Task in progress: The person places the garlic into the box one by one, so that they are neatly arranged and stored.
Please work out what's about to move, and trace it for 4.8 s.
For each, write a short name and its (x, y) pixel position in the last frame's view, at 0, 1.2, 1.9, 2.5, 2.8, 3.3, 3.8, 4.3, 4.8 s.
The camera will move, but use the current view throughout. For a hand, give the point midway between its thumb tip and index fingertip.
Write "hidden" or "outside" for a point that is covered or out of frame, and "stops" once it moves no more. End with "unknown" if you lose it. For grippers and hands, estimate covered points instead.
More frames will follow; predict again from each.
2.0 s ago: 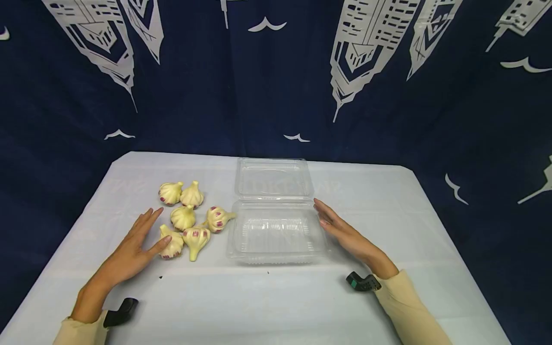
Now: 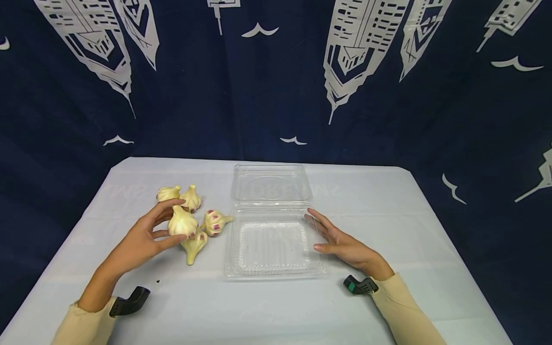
garlic bulb: (182, 224) (262, 203) (292, 215) (297, 223) stops
left hand: (192, 219) (273, 199) (304, 210) (311, 219) (311, 220) (312, 220) (306, 216) (282, 211) (239, 206)

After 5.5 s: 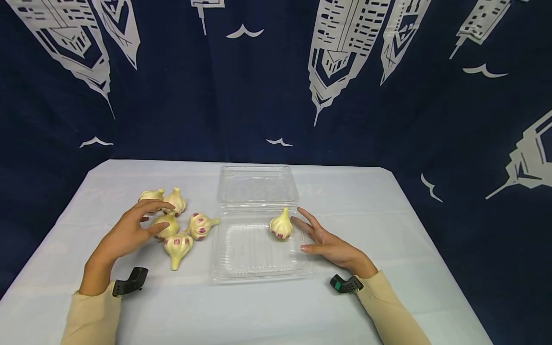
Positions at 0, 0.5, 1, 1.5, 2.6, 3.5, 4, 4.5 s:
garlic bulb: (166, 226) (166, 225) (164, 226) (163, 225) (172, 216) (200, 214) (221, 214) (239, 214)
left hand: (177, 217) (176, 219) (175, 221) (175, 221) (183, 212) (213, 212) (232, 209) (249, 209)

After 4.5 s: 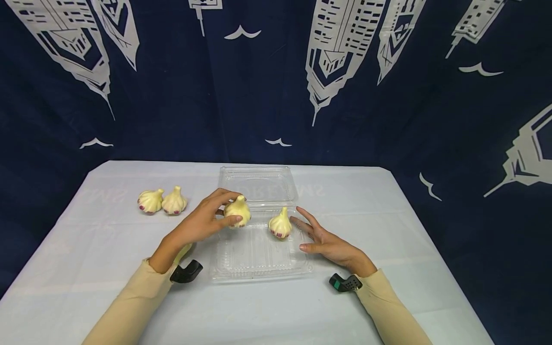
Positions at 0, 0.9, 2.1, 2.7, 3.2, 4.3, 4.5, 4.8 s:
garlic bulb: (237, 213) (250, 220) (255, 225) stops
left hand: (248, 208) (262, 211) (264, 216) (266, 215) (267, 214) (267, 214) (266, 214) (257, 210)

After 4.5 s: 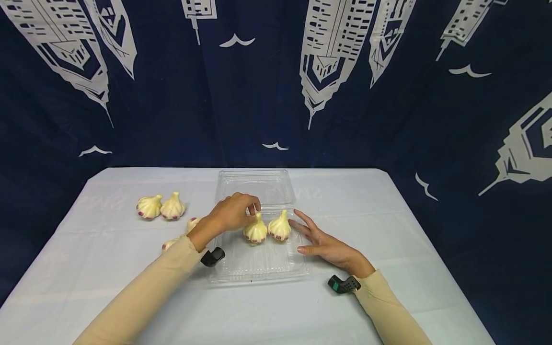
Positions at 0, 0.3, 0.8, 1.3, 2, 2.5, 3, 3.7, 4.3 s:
left hand: (263, 217) (255, 213) (228, 206) (193, 193) (167, 199) (165, 198) (165, 200) (159, 201) (160, 192)

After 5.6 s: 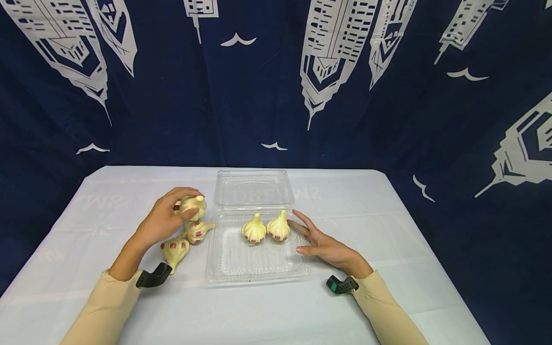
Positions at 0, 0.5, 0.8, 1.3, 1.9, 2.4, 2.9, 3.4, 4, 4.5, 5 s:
garlic bulb: (193, 207) (213, 215) (220, 216) (227, 218) (231, 222) stops
left hand: (205, 203) (223, 210) (230, 211) (236, 211) (241, 214) (240, 218) (240, 220) (242, 217) (242, 211) (227, 206) (199, 199)

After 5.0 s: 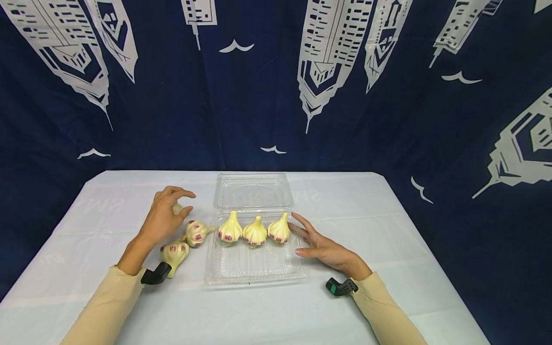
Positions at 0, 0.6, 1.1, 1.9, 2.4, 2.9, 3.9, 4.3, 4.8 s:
garlic bulb: (175, 209) (175, 209) (173, 209) (175, 205) (187, 200) (212, 207) (265, 238) (277, 254) (282, 257)
left hand: (199, 203) (184, 201) (185, 202) (186, 197) (201, 193) (224, 201) (279, 234) (293, 247) (296, 250)

